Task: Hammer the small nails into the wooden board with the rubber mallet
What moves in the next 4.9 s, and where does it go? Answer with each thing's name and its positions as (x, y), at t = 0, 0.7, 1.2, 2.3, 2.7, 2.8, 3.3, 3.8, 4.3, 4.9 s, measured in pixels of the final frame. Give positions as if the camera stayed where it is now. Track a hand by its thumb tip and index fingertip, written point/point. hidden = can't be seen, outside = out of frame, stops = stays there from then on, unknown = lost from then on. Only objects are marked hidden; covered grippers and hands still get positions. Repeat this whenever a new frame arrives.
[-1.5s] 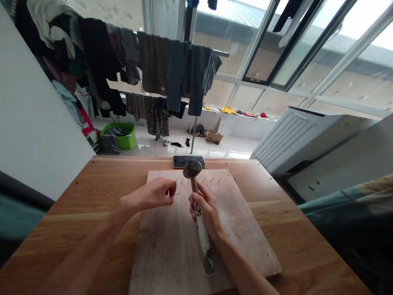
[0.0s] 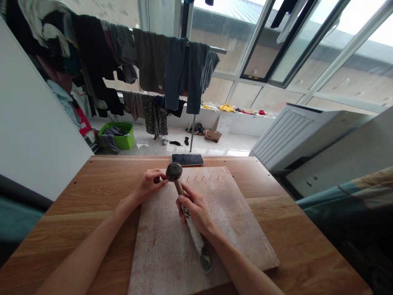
rubber mallet with white handle: (186, 211) (184, 211) (205, 212) (227, 219) stops
wooden board: (195, 223) (195, 223) (195, 223) (208, 221) (254, 212) (256, 212) (241, 217) (201, 219) stops
left hand: (167, 180)/(167, 181) (165, 180)/(165, 183) (169, 181)/(167, 178) (171, 230)/(174, 217) (225, 242)/(227, 217) (229, 238)/(229, 214) (216, 223)/(206, 218) (169, 213)/(161, 215) (174, 178)/(173, 172) (176, 180)/(181, 175)
right hand: (177, 197)/(172, 182) (176, 199)/(170, 183) (195, 193)/(193, 180) (259, 235)/(252, 222) (304, 222)/(294, 211) (309, 223)/(302, 211) (306, 233)/(292, 223) (255, 226)/(255, 209) (227, 198)/(230, 183) (223, 163)/(222, 156)

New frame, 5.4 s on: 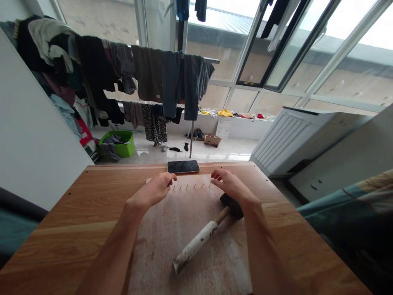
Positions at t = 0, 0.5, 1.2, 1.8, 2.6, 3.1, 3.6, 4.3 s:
left hand: (169, 186)/(178, 183) (174, 186)/(182, 185) (178, 185)/(183, 183) (180, 187)/(185, 186) (187, 186)/(192, 185) (187, 188)/(190, 188) (186, 200)/(192, 196) (178, 237)/(181, 222)
right hand: (212, 180)/(211, 179) (212, 185)/(209, 185) (216, 182)/(207, 180) (211, 185)/(204, 183) (203, 184)/(196, 182) (196, 184)/(190, 186) (191, 197)/(190, 192) (231, 196)/(227, 190)

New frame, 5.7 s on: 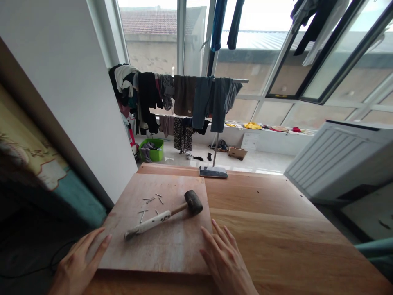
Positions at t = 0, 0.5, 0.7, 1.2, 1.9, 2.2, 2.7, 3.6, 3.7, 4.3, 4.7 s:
rubber mallet with white handle: (168, 215) (168, 215) (168, 215) (241, 234) (270, 231) (271, 232) (271, 225) (267, 221) stops
wooden board: (161, 217) (218, 227) stops
small metal nail: hidden hidden hidden hidden hidden hidden (227, 200) (244, 191) stops
left hand: (107, 238)/(106, 232) (175, 239)/(178, 229) (196, 228)/(202, 212) (237, 226)/(240, 215) (220, 203)/(217, 204) (218, 214)/(220, 215) (220, 201)/(223, 204) (243, 192)/(246, 192) stops
right hand: (204, 249)/(199, 229) (271, 250)/(269, 240) (262, 241)/(257, 229) (236, 222)/(238, 233) (258, 219)/(259, 211) (255, 214)/(255, 214) (256, 198)/(254, 203) (253, 194)/(253, 200) (253, 194)/(253, 200) (259, 192)/(253, 192) (256, 194)/(252, 197)

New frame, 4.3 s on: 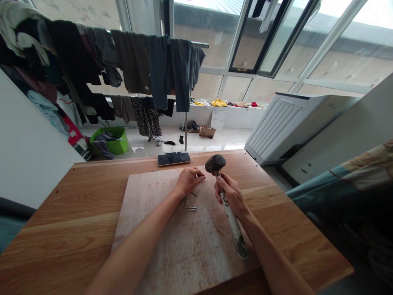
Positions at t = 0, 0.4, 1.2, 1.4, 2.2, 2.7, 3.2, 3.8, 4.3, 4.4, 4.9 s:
rubber mallet with white handle: (226, 203) (226, 206) (226, 205) (224, 206) (224, 207) (225, 207) (226, 206) (218, 207) stops
left hand: (205, 178)/(205, 178) (205, 177)/(206, 177) (203, 183)/(202, 179) (195, 196)/(195, 190) (195, 176)/(197, 171) (195, 178)/(197, 174) (195, 178)/(198, 176) (195, 177)/(197, 168) (194, 178)/(198, 170) stops
right hand: (216, 176)/(212, 176) (213, 179)/(211, 182) (215, 179)/(214, 183) (214, 179)/(214, 185) (214, 181)/(213, 185) (214, 181)/(213, 185) (214, 180)/(213, 185) (204, 177)/(201, 180) (203, 179)/(200, 182) stops

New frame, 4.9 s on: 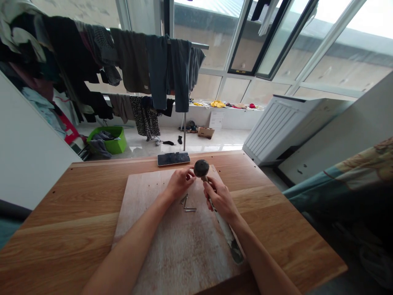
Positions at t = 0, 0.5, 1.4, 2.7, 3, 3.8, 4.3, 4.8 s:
left hand: (194, 178)/(198, 172) (195, 178)/(195, 171) (187, 176)/(187, 178) (185, 180)/(188, 181) (186, 179)/(188, 180) (185, 180)/(188, 181) (188, 194)/(186, 191) (180, 196)/(182, 199)
right hand: (203, 182)/(199, 183) (211, 179)/(209, 185) (210, 179)/(208, 185) (198, 185)/(196, 189) (199, 185)/(197, 190) (197, 186)/(195, 191) (201, 184)/(200, 190) (201, 184)/(200, 190)

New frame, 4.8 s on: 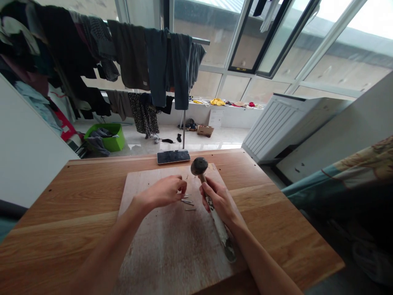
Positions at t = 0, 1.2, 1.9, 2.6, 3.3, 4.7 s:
rubber mallet with white handle: (212, 206) (211, 207) (211, 207) (211, 207) (210, 206) (200, 207)
small metal nail: (184, 193) (174, 172) (177, 174) (179, 178) stops
left hand: (180, 194)/(182, 197) (176, 169)/(174, 168) (179, 173)/(178, 175) (178, 179)/(179, 181) (179, 178)/(180, 179) (180, 186)/(178, 184)
right hand: (202, 182)/(201, 188) (200, 183)/(199, 190) (200, 184)/(199, 190) (199, 184)/(199, 190) (196, 181)/(196, 188) (191, 184)/(189, 188)

